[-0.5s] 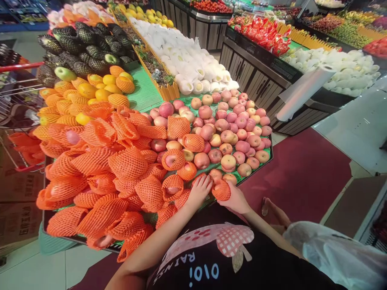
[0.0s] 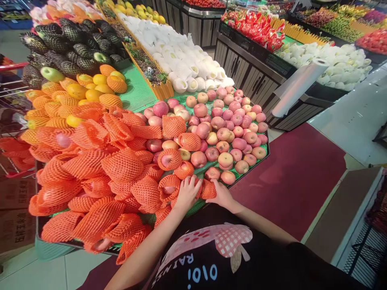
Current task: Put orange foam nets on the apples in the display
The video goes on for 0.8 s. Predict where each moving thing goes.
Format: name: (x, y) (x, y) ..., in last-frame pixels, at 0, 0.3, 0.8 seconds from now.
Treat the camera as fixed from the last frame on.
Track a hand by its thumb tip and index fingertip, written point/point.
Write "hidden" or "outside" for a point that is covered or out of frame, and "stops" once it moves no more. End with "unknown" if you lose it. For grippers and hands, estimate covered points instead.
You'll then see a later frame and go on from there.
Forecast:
left hand: (194, 193)/(201, 180) (197, 184)/(198, 171) (141, 141)/(138, 140)
right hand: (207, 203)/(208, 180) (206, 198)/(210, 175) (217, 187)/(217, 174)

